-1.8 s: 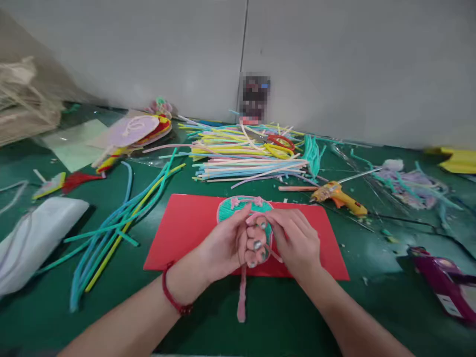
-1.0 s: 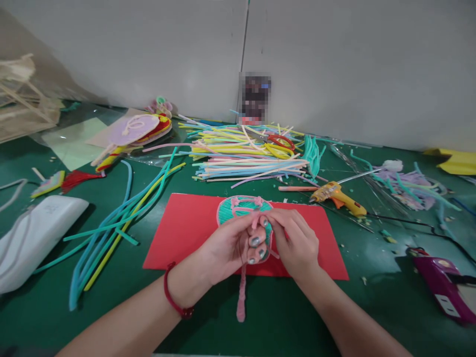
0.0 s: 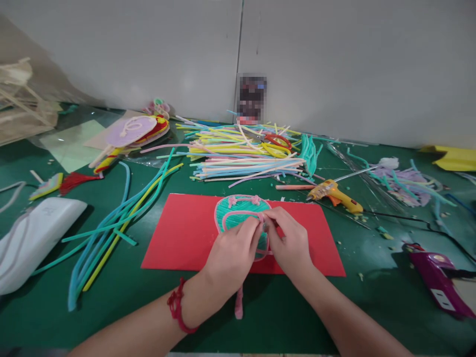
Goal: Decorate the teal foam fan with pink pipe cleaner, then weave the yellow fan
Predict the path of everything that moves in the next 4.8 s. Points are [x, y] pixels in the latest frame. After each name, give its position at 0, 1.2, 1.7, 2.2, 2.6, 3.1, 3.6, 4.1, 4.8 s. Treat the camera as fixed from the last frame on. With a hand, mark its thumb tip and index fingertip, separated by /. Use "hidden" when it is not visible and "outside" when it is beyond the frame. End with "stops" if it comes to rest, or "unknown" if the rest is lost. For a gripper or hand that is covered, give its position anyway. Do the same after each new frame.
pink pipe cleaner: [245, 213] [259, 215] [260, 214] [259, 216] [259, 214] [259, 210] [255, 204] [252, 203] [251, 207]
left hand: [259, 229]/[261, 238] [258, 221]/[259, 229] [255, 220]/[257, 231] [260, 224]/[257, 229] [259, 223]/[262, 229] [252, 211]/[259, 208] [253, 220]/[259, 217] [247, 225]/[256, 226] [259, 223]/[259, 232]
right hand: [268, 217]/[260, 222] [267, 214]/[264, 226] [268, 211]/[264, 223] [264, 214]/[263, 224] [267, 212]/[262, 220] [265, 212]/[264, 225] [268, 214]/[264, 225] [269, 217]/[263, 229] [270, 218]/[267, 233]

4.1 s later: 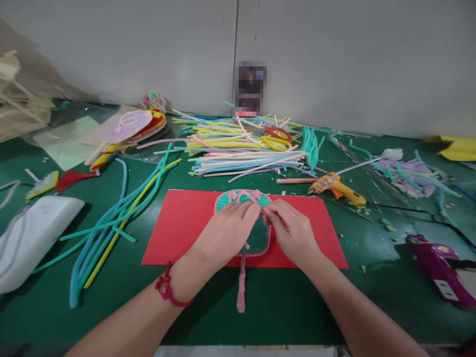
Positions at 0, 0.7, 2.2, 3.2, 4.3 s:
pink pipe cleaner: [251, 197] [251, 201] [262, 209] [257, 205] [262, 212]
left hand: [247, 220]/[256, 220] [259, 217]/[259, 226] [262, 210]/[263, 228] [263, 222]/[259, 231] [262, 211]/[260, 229]

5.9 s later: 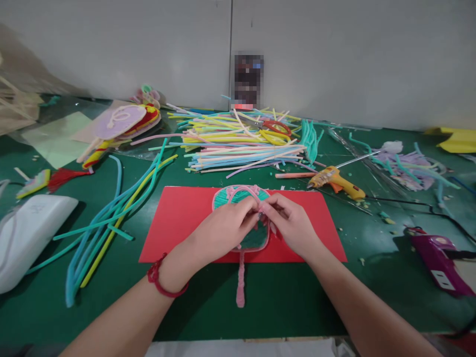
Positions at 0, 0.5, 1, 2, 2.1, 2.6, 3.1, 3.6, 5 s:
pink pipe cleaner: [254, 194] [252, 191] [254, 171] [245, 178] [246, 177] [247, 177] [248, 176] [247, 192] [252, 193]
left hand: [257, 215]/[255, 221] [253, 205]/[260, 210] [255, 204]/[250, 219] [249, 206]/[251, 205] [249, 207]/[252, 205] [250, 196]/[256, 211] [261, 208]/[258, 224] [258, 213]/[256, 220] [259, 214]/[256, 223]

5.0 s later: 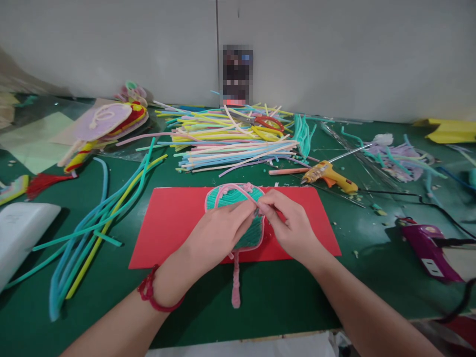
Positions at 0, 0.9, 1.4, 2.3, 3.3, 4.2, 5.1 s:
pink pipe cleaner: [244, 192] [245, 193] [248, 192] [248, 195] [257, 209] [246, 171] [247, 173]
left hand: [251, 214]/[249, 223] [250, 210]/[249, 219] [249, 209]/[251, 220] [249, 202]/[249, 215] [252, 208]/[251, 219] [259, 214]/[254, 200] [256, 213]/[257, 206]
right hand: [261, 205]/[260, 216] [258, 206]/[257, 216] [257, 209]/[255, 213] [254, 207]/[254, 207] [258, 208]/[258, 218] [259, 200]/[255, 206] [258, 203]/[254, 209]

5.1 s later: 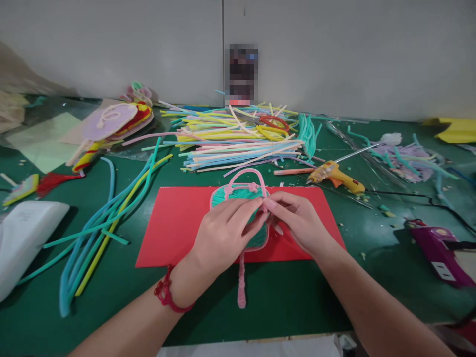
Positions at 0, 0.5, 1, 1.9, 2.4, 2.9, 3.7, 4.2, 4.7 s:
pink pipe cleaner: [254, 173] [254, 170] [254, 170] [256, 168] [251, 171] [257, 166] [249, 165] [246, 171] [245, 179]
left hand: [263, 213]/[263, 205] [261, 216]/[264, 207] [260, 214]/[265, 210] [255, 203]/[255, 205] [256, 206]/[257, 215] [251, 199]/[254, 202] [248, 208]/[251, 208] [250, 212]/[251, 217] [249, 214]/[250, 219]
right hand: [265, 203]/[260, 209] [265, 203]/[263, 213] [268, 210]/[262, 219] [267, 202]/[262, 209] [263, 208]/[260, 216] [266, 196]/[261, 205] [258, 202]/[254, 207] [259, 205]/[256, 211] [259, 206]/[260, 217]

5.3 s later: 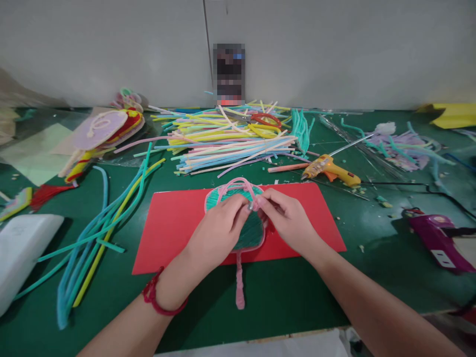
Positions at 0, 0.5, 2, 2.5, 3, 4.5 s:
pink pipe cleaner: [242, 181] [241, 183] [247, 196] [245, 182] [243, 190] [242, 175]
left hand: [249, 205]/[247, 217] [243, 200]/[243, 214] [248, 203]/[251, 219] [252, 207]/[254, 213] [253, 216]/[255, 225] [248, 209]/[253, 210]
right hand: [257, 199]/[259, 213] [251, 206]/[250, 208] [256, 205]/[255, 215] [257, 200]/[255, 208] [253, 209]/[255, 219] [259, 202]/[257, 216]

